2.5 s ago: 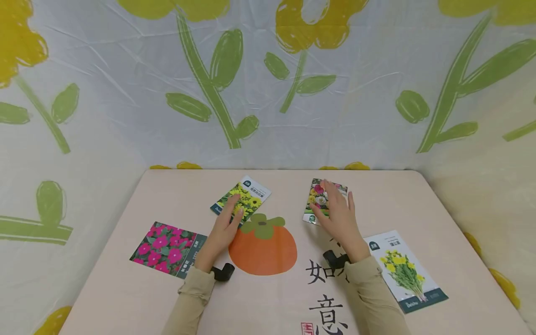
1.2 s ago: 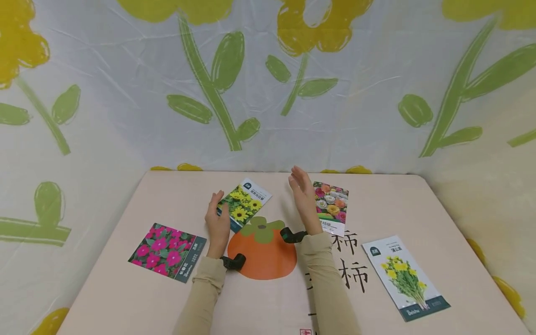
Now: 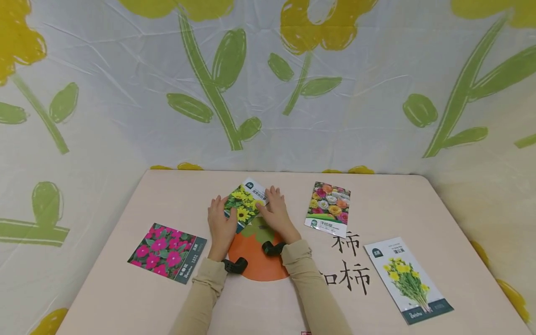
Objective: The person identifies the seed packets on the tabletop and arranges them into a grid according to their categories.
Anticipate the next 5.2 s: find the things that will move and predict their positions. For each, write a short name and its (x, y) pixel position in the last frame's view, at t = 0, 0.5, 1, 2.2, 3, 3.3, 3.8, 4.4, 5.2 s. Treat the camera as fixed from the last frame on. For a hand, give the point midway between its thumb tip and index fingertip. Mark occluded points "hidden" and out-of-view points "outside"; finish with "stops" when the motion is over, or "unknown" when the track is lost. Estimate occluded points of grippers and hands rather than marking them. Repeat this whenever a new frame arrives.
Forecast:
yellow sunflower seed packet: (244, 205) (245, 204) (248, 203) (250, 202) (250, 202) (251, 202) (252, 201) stops
left hand: (239, 202) (240, 203) (245, 207) (250, 208) (252, 208) (252, 208) (252, 208) (252, 207) (257, 210)

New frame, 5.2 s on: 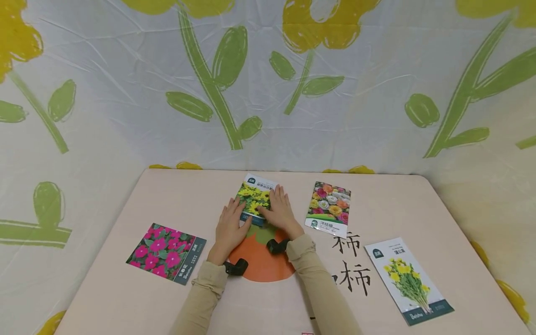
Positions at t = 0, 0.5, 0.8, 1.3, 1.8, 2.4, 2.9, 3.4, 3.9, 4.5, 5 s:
left hand: (257, 210) (260, 211) (261, 212) (264, 213) (265, 213) (266, 215) (267, 213) (269, 209) unknown
right hand: (274, 198) (275, 195) (275, 193) (276, 192) (277, 198) (278, 206) (278, 207) (278, 206) (290, 194) (319, 187) (334, 190)

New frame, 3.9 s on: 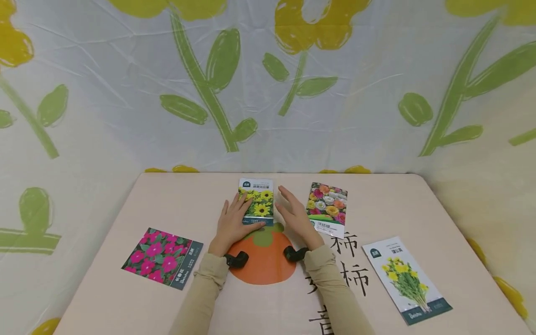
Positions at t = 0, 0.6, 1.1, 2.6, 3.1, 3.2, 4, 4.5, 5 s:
multicolored flower seed packet: (326, 208) (326, 208) (326, 208) (325, 208) (324, 207) (323, 207) (320, 206) (316, 204) (315, 204)
right hand: (286, 195) (315, 187) (330, 190) (327, 209) unknown

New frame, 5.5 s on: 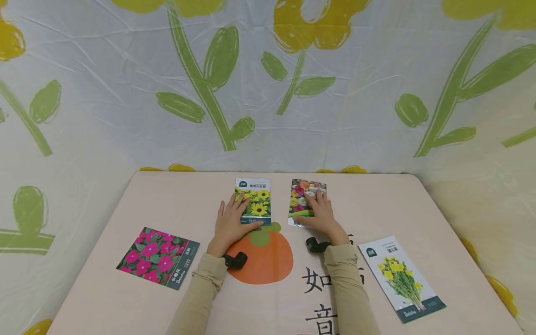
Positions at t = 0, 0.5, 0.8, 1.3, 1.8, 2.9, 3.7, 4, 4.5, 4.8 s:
multicolored flower seed packet: (307, 203) (305, 203) (304, 203) (302, 203) (299, 203) hidden hidden (294, 202) stops

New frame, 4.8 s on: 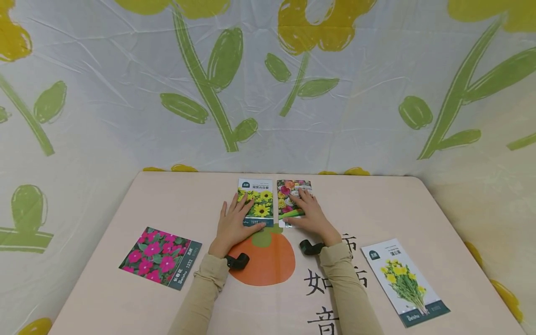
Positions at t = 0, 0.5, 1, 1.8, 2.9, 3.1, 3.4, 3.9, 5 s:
pink flower seed packet: (161, 258) (161, 258) (161, 258) (161, 258) (160, 258) (159, 259) (161, 259) (165, 260) (173, 265)
right hand: (297, 207) (300, 203) (304, 199) (359, 209) (395, 261) stops

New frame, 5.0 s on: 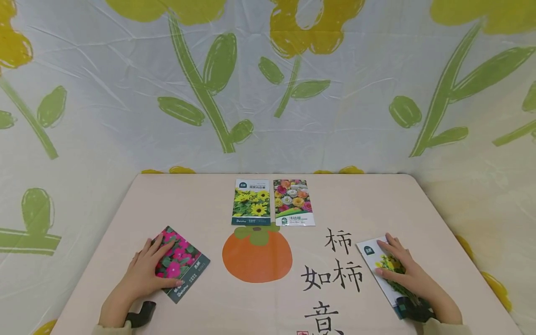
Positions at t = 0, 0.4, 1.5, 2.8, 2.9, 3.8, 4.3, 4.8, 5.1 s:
pink flower seed packet: (173, 263) (176, 264) hidden (188, 266) (188, 266) (195, 267) (202, 266) (208, 264) (211, 265)

